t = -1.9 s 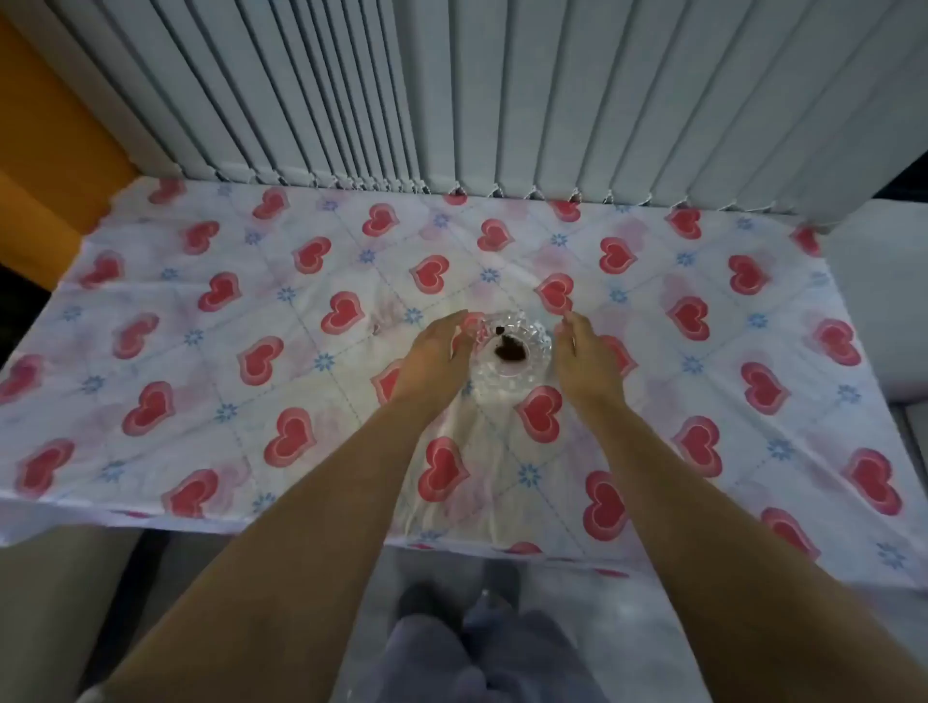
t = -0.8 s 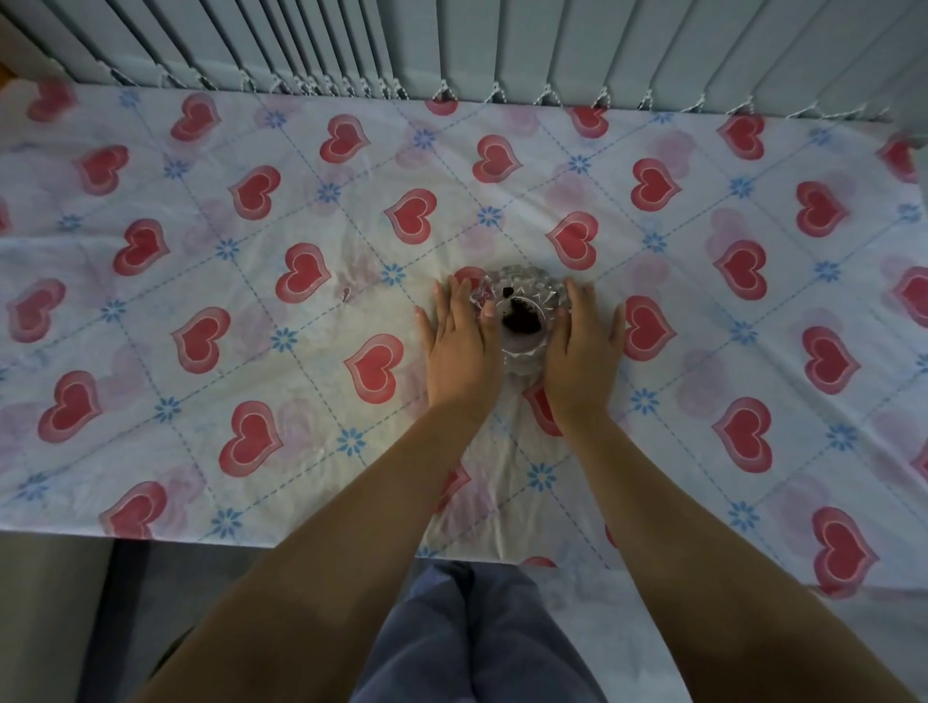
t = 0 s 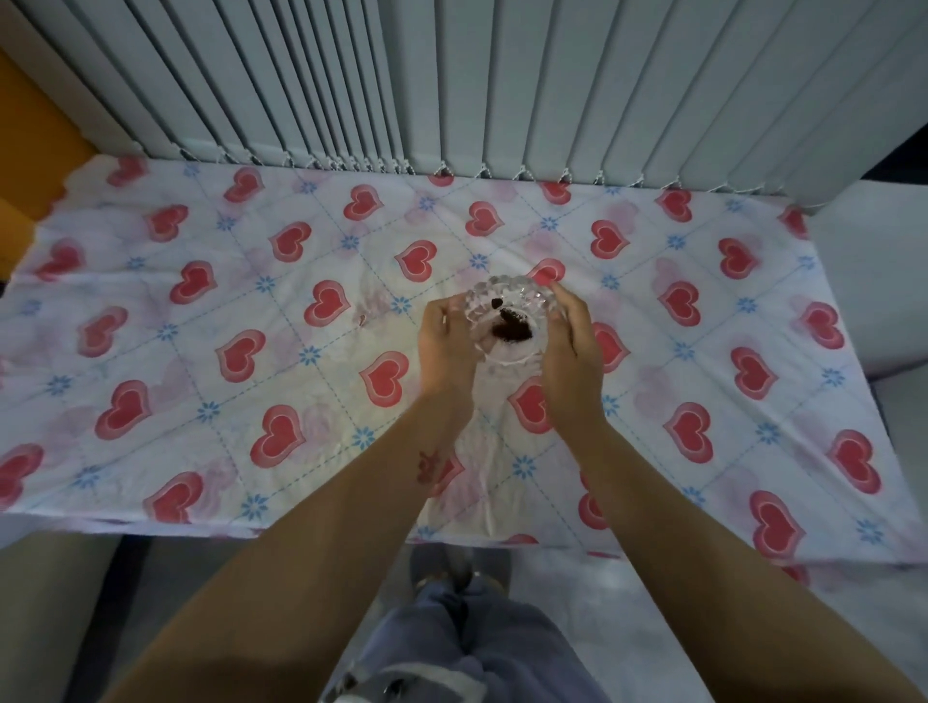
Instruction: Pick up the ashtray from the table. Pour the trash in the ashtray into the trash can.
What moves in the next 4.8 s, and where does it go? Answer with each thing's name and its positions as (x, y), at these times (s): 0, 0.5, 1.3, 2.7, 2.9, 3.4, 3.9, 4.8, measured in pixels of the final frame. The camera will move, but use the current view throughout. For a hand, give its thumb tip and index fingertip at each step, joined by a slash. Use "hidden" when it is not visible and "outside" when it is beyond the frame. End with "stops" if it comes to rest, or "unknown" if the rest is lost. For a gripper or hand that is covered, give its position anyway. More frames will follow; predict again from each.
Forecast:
clear glass ashtray: (509, 322) (485, 342) (392, 453) outside outside outside outside (235, 700)
dark brown clump of trash: (512, 328) (488, 345) (391, 463) outside outside outside outside outside
left hand: (455, 303)/(470, 304) (434, 309)/(451, 291) (317, 451)/(325, 417) outside outside outside outside outside
right hand: (558, 310)/(551, 281) (535, 312)/(515, 288) (416, 405)/(387, 384) outside outside outside outside (211, 696)/(197, 696)

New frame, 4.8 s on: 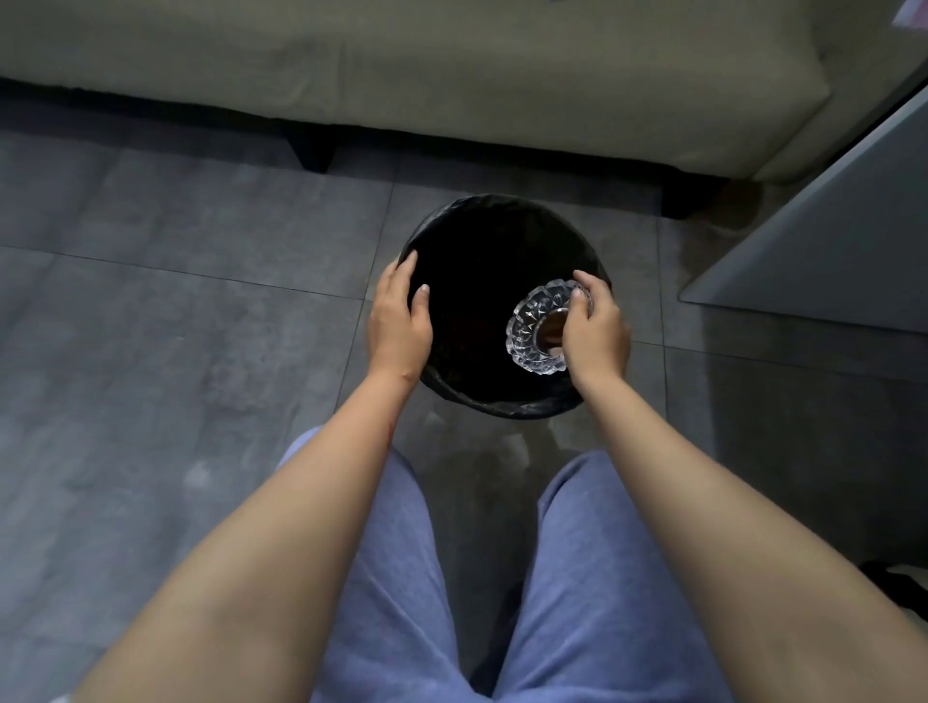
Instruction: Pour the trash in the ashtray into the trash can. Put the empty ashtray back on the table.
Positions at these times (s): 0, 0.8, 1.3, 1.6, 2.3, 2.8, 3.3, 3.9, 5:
clear glass ashtray: (550, 326) (555, 347) (539, 338) (538, 318) (522, 320) (493, 319) (500, 311) hidden hidden
left hand: (421, 285)/(410, 251) (433, 287)/(420, 250) (425, 292)/(408, 252) (406, 296)/(382, 259) (418, 293)/(385, 261) (441, 264)/(470, 259) (449, 256)/(476, 255) unknown
right hand: (582, 291)/(575, 272) (577, 299)/(565, 284) (565, 293)/(550, 279) (574, 269)/(562, 258) (570, 287)/(559, 267) (547, 290)/(534, 279) (549, 284)/(540, 260) outside unknown

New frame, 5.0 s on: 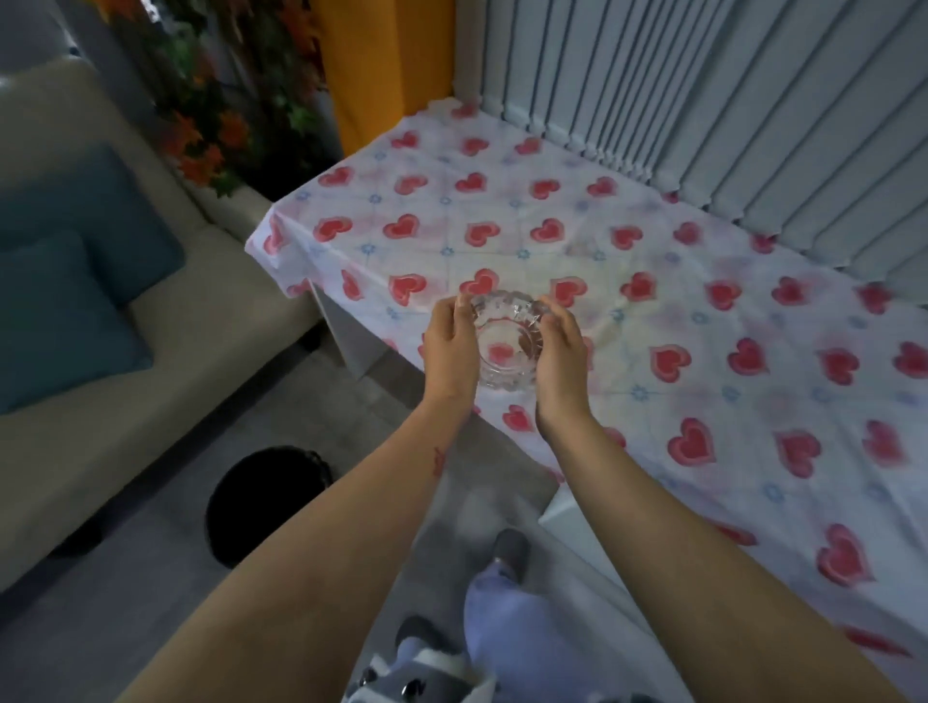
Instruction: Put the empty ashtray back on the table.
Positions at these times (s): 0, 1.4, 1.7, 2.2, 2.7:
clear glass ashtray: (505, 339) (706, 228) (703, 233) (718, 219) (718, 219)
left hand: (462, 298)/(478, 313) (642, 268)/(645, 280) (641, 271)/(640, 281) (647, 326)/(627, 274) (662, 305)/(648, 258)
right hand: (550, 317)/(538, 298) (685, 295)/(686, 295) (683, 298)/(686, 300) (678, 327)/(703, 312) (688, 314)/(718, 294)

